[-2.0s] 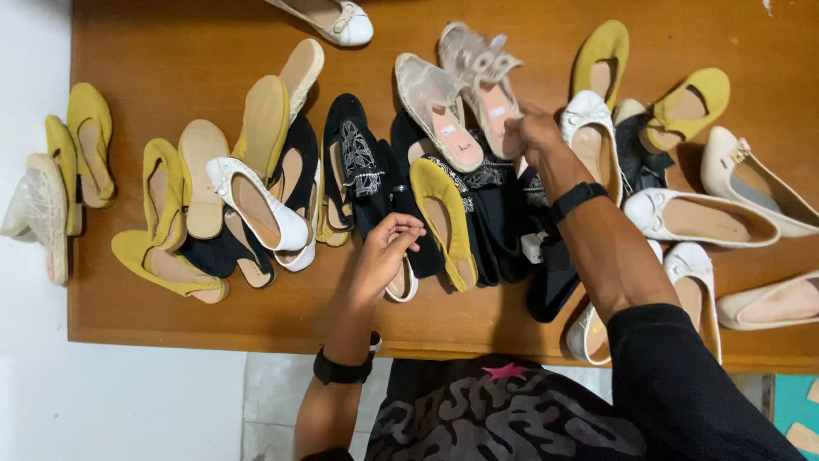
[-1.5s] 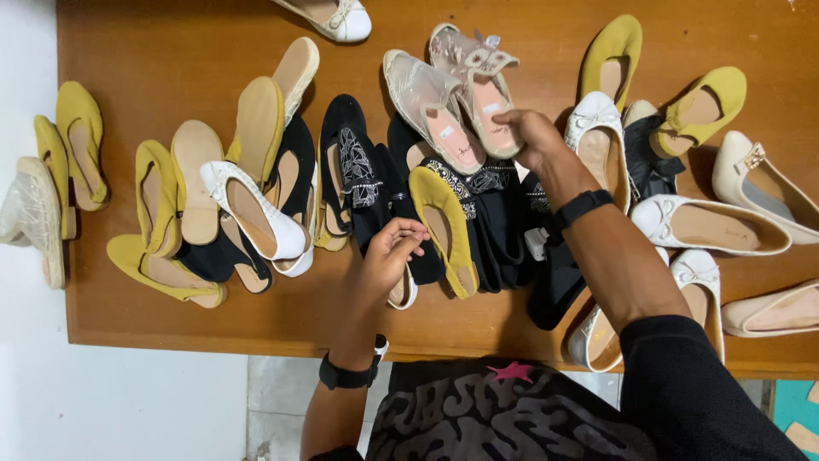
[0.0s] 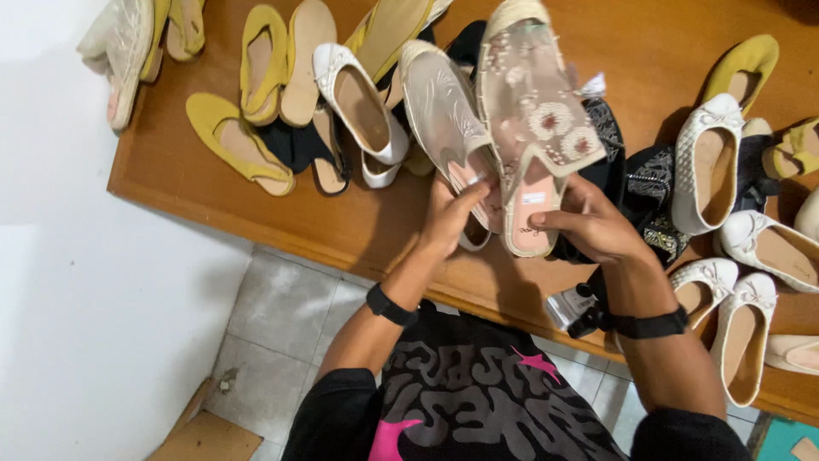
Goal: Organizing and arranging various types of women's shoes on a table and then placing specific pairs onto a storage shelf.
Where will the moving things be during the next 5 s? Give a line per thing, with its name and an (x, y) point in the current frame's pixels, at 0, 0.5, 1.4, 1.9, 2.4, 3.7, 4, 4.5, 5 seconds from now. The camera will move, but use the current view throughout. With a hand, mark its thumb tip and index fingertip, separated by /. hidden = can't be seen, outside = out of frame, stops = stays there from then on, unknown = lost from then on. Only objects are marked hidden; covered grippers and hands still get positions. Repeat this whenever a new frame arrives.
beige mesh mule with flower embroidery: (535, 128) (547, 167) (548, 153) (516, 144) (528, 175) (552, 157) (575, 174) (579, 185) (600, 185)
plain beige mesh mule: (450, 132) (428, 128) (439, 129) stops
beige mesh mule with beaded lines: (122, 54) (122, 54) (122, 54) (171, 75) (155, 87) (470, 135) (499, 158) (504, 161) (528, 159)
left hand: (484, 186)/(478, 162) (433, 166)/(427, 149) (333, 176)/(336, 168) (174, 137)/(150, 124) (178, 139)/(136, 136) (468, 201)/(462, 161) (492, 221)/(490, 183) (501, 223)/(498, 189) (504, 187)/(507, 181)
right hand: (534, 219)/(524, 179) (534, 237)/(539, 202) (546, 232)/(531, 191) (496, 205)/(496, 170) (498, 236)/(504, 195) (518, 230)/(537, 191) (541, 245)/(559, 205) (541, 252)/(560, 212) (555, 248)/(574, 217)

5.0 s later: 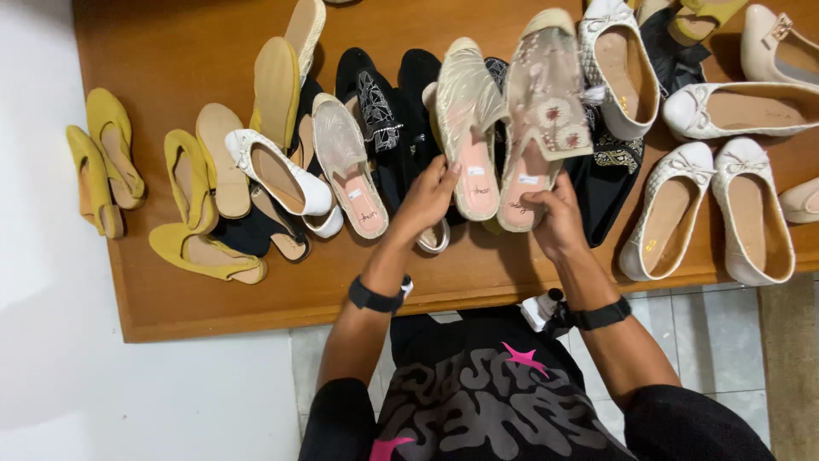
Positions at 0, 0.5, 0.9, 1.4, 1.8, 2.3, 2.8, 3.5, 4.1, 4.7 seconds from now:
beige mesh mule with flower embroidery: (543, 119) (556, 111) (594, 115) (553, 99) (520, 119) (521, 145) (591, 142) (517, 138) (522, 187) (597, 343)
beige mesh mule with beaded lines: (470, 128) (454, 133) (454, 133) (454, 133) (454, 133) (454, 133) (454, 133) (455, 147) (426, 192) (528, 312)
off-white mesh mule: (305, 33) (325, 11) (317, 20) (222, 34) (288, 100) (287, 132) (280, 139) stops
left hand: (456, 165)/(459, 157) (340, 33)/(322, 19) (328, 44)/(310, 28) (186, 14)/(182, 2) (249, 131)/(240, 113) (290, 189)/(264, 177) (432, 192)/(415, 166) (457, 201)/(439, 180) (420, 247)/(418, 221) (496, 361)/(502, 323)
right hand: (531, 197)/(536, 160) (548, 180)/(548, 141) (575, 182)/(581, 142) (545, 172)/(544, 128) (522, 198)/(519, 152) (527, 213)/(525, 174) (558, 210)/(567, 178) (509, 199)/(510, 171) (498, 264)/(508, 227) (546, 403)/(571, 365)

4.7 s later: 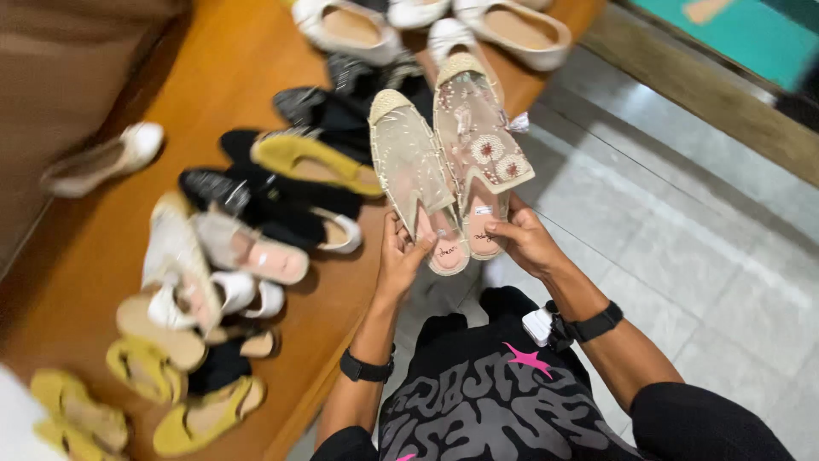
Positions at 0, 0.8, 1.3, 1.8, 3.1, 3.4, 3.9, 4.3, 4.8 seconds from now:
beige mesh mule with flower embroidery: (476, 154) outside outside outside outside outside outside outside outside
beige mesh mule with beaded lines: (415, 179) outside outside outside outside outside outside outside outside
left hand: (432, 232)/(416, 207) outside outside outside outside outside outside outside outside
right hand: (489, 224)/(485, 187) outside outside outside outside outside outside outside outside

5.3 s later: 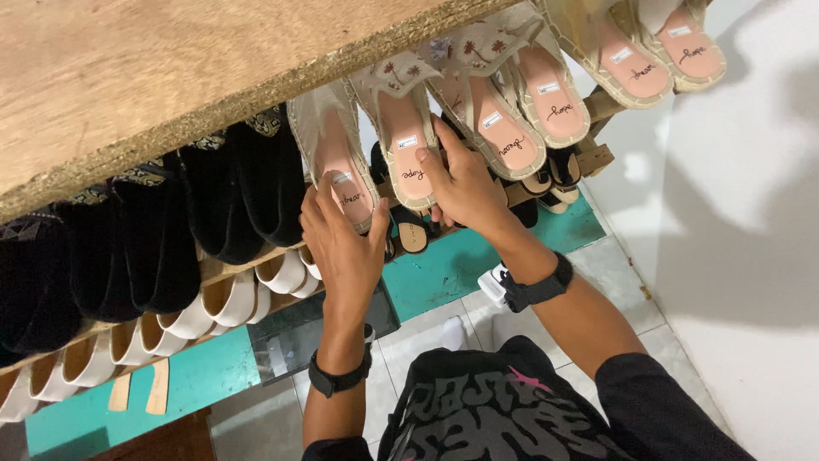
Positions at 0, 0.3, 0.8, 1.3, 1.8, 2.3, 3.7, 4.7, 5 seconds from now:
beige mesh mule with flower embroidery: (402, 132) (399, 127) (397, 112) (338, 136) (338, 136) hidden hidden hidden hidden
beige mesh mule with beaded lines: (335, 154) (331, 151) (327, 124) (297, 170) (297, 170) hidden hidden hidden hidden
left hand: (386, 203)/(326, 173) (386, 204)/(325, 177) (378, 204)/(324, 167) (323, 244)/(269, 208) outside unknown
right hand: (419, 154)/(426, 116) (409, 172)/(435, 117) (396, 192)/(426, 117) (361, 219)/(365, 160) outside outside unknown

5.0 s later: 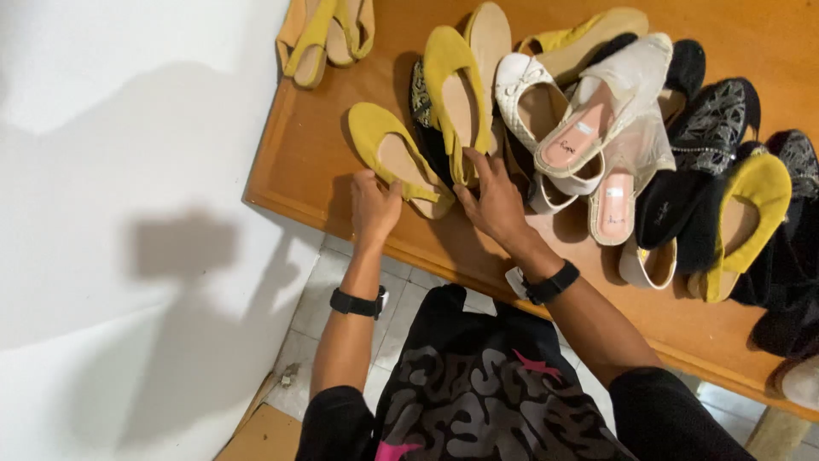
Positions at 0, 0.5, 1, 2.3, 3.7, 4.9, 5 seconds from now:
yellow slingback flat: (398, 159) (399, 161) (393, 139) (528, 139) (536, 169) (413, 121) (413, 121)
yellow slingback flat: (458, 102) (454, 114) (455, 125) (597, 154) (691, 159) (560, 139) (555, 137)
yellow slingback flat: (488, 54) (488, 54) (488, 54) (488, 54) (488, 54) (488, 54) (477, 98)
left hand: (394, 180)/(370, 166) (410, 182)/(375, 181) (393, 186)/(372, 156) (510, 179)/(490, 123) (491, 193)/(470, 153) (398, 140)/(384, 109) (428, 142)/(413, 113)
right hand: (458, 185)/(469, 144) (456, 194)/(468, 153) (472, 181)/(482, 165) (557, 212)/(570, 155) (613, 243)/(636, 186) (515, 224)/(540, 174) (512, 224)/(536, 175)

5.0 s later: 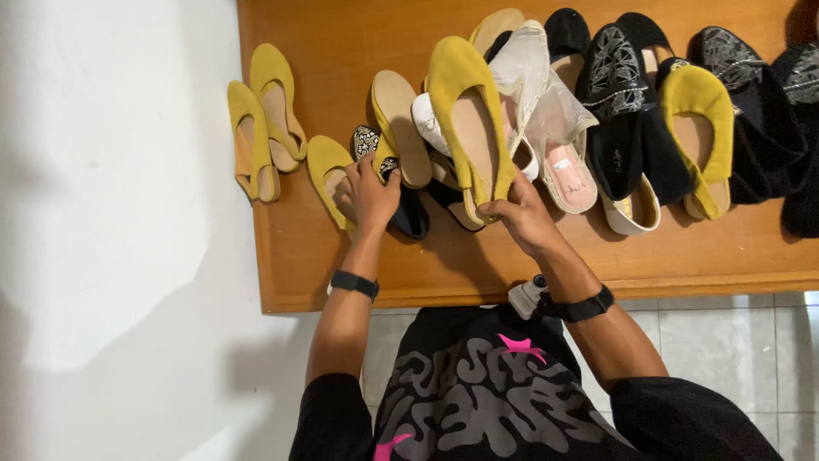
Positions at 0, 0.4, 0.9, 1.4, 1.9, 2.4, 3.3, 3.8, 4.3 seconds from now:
yellow slingback flat: (471, 127) (469, 133) (450, 148) (458, 155) (405, 174) (393, 171) (441, 175) (432, 172) (471, 138)
yellow slingback flat: (399, 127) (395, 127) (385, 156) (373, 152) (360, 164) (349, 174) (383, 185) (378, 188) (435, 151)
black mule with gold embroidery: (394, 190) (394, 190) (363, 196) (328, 195) stops
left hand: (394, 173)/(372, 156) (388, 158)/(379, 154) (405, 181)/(386, 174) (411, 171)/(366, 153) (392, 192)/(359, 176) (388, 197)/(358, 176) (397, 199)/(363, 178) (384, 194)/(376, 182) (408, 161)/(400, 144)
right hand: (486, 208)/(488, 157) (489, 211)/(486, 159) (470, 214)/(465, 174) (481, 221)/(478, 182) (436, 220)/(446, 190) (421, 218)/(434, 202) (461, 196)/(468, 185) (460, 217)/(452, 191) (491, 199)/(482, 168)

